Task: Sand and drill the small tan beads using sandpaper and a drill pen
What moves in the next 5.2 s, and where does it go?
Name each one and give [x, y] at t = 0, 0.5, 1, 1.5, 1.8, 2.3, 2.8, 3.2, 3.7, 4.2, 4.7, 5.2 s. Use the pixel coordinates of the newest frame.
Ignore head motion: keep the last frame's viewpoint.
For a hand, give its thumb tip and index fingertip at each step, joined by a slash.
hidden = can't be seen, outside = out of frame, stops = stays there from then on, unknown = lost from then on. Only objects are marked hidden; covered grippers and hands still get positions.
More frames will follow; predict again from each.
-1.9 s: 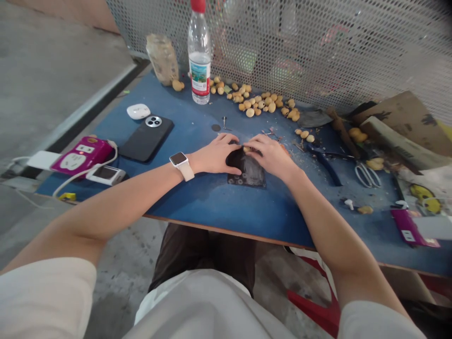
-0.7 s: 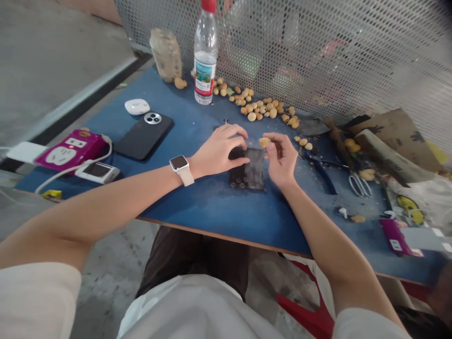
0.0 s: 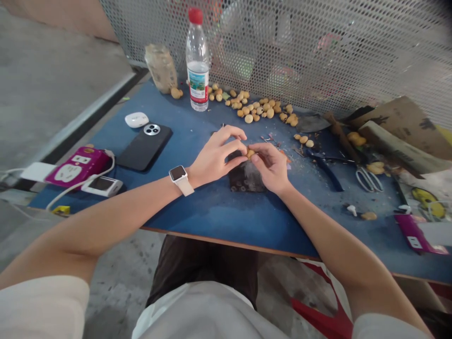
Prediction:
dark sandpaper sheet: [247, 174] [247, 174] [246, 172] [242, 157] [240, 146] [235, 127] [234, 124] [240, 128] [236, 129] [253, 120] [241, 115] [240, 119]
small tan bead: [251, 153] [260, 144] [263, 145] [276, 142] [277, 142] [271, 137] [265, 141] [265, 143] [264, 146] [267, 144] [258, 150] [253, 155]
left hand: [242, 154]/[242, 156] [237, 159]/[237, 144] [232, 166]/[243, 140] [228, 146]/[232, 140] [223, 137]/[226, 128] [216, 121]/[213, 115] [218, 117]/[209, 113] [235, 128]/[235, 117] [234, 131]/[233, 110] [246, 166]/[246, 151] [253, 154]/[248, 158] [251, 150]/[243, 159]
right hand: [250, 157]/[244, 148] [264, 145]/[256, 143] [270, 141]/[256, 145] [288, 136]/[266, 145] [290, 136]/[267, 145] [274, 136]/[265, 135] [267, 140]/[261, 137] [264, 141]/[263, 139] [260, 145]/[266, 146] [268, 141]/[269, 148] [257, 151]/[261, 154] [247, 158]/[253, 155]

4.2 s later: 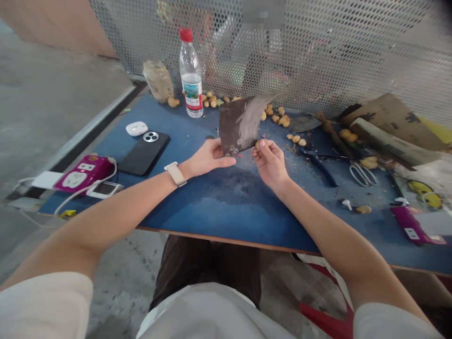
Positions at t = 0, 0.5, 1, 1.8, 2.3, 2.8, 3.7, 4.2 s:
dark sandpaper sheet: [241, 123] [229, 119] [228, 123] [230, 130] [231, 121] stops
small tan bead: [258, 145] [250, 151] [245, 156] [247, 152] [246, 152] [244, 152] stops
left hand: [238, 166]/[239, 153] [243, 154]/[241, 159] [242, 151]/[237, 160] [243, 151]/[235, 164] [249, 158]/[240, 169] [239, 142]/[230, 158] [242, 149]/[231, 161] [239, 148]/[230, 162]
right hand: [258, 141]/[261, 149] [248, 151]/[253, 155] [239, 159]/[246, 156] [247, 151]/[246, 151] [238, 161]/[246, 161] [241, 159]/[244, 149] [237, 160]/[241, 155] [242, 157]/[245, 156]

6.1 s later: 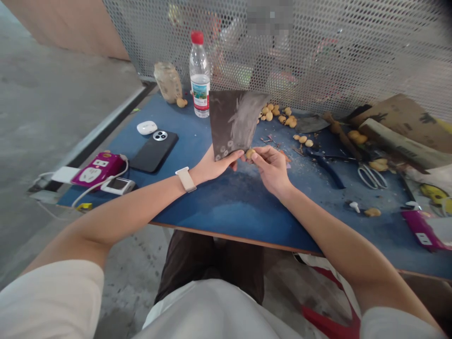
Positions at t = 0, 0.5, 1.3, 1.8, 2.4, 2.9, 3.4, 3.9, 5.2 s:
dark sandpaper sheet: [235, 122] [236, 122] [233, 121] [238, 121] [239, 120] [228, 115] [232, 117] [241, 132] [241, 169]
left hand: [251, 150]/[240, 160] [251, 152]/[241, 160] [250, 150]/[239, 161] [251, 151]/[239, 161] [252, 151]/[240, 160] [250, 145]/[239, 157] [239, 149]/[228, 163] [235, 154]/[225, 158] [245, 184]/[245, 152]
right hand: [250, 155]/[252, 155] [245, 159]/[248, 163] [246, 157]/[250, 155] [247, 158]/[251, 153] [246, 157]/[249, 155] [248, 157]/[253, 157] [249, 156]/[255, 152] [249, 157]/[257, 149] [244, 162]/[241, 158]

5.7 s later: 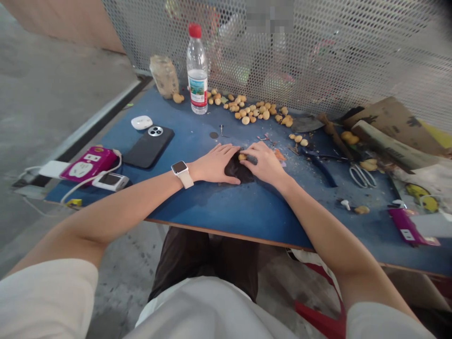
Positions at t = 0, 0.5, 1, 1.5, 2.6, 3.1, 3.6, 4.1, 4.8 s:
left hand: [240, 183]/[241, 149] [240, 183]/[242, 150] [241, 183]/[242, 150] [240, 183]/[241, 149] [240, 183]/[238, 147] [239, 184]/[239, 146] [240, 184]/[239, 145] [240, 184]/[239, 143] [239, 182]/[236, 136]

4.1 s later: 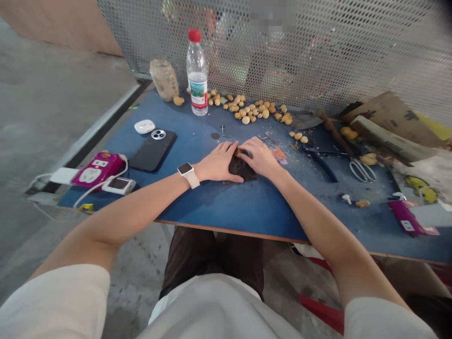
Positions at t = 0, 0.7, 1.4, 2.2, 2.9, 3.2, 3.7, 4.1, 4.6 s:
small tan bead: [239, 151] [240, 152] [238, 146] [236, 147] [236, 148] [241, 164] [240, 156] [239, 164] [244, 154]
right hand: [238, 156]/[234, 155] [237, 156]/[238, 158] [235, 149]/[234, 151] [236, 152]/[235, 153] [238, 151]/[236, 156] [240, 163]/[237, 165] [238, 160]/[235, 161] [237, 163]/[235, 165] [239, 153]/[239, 154]

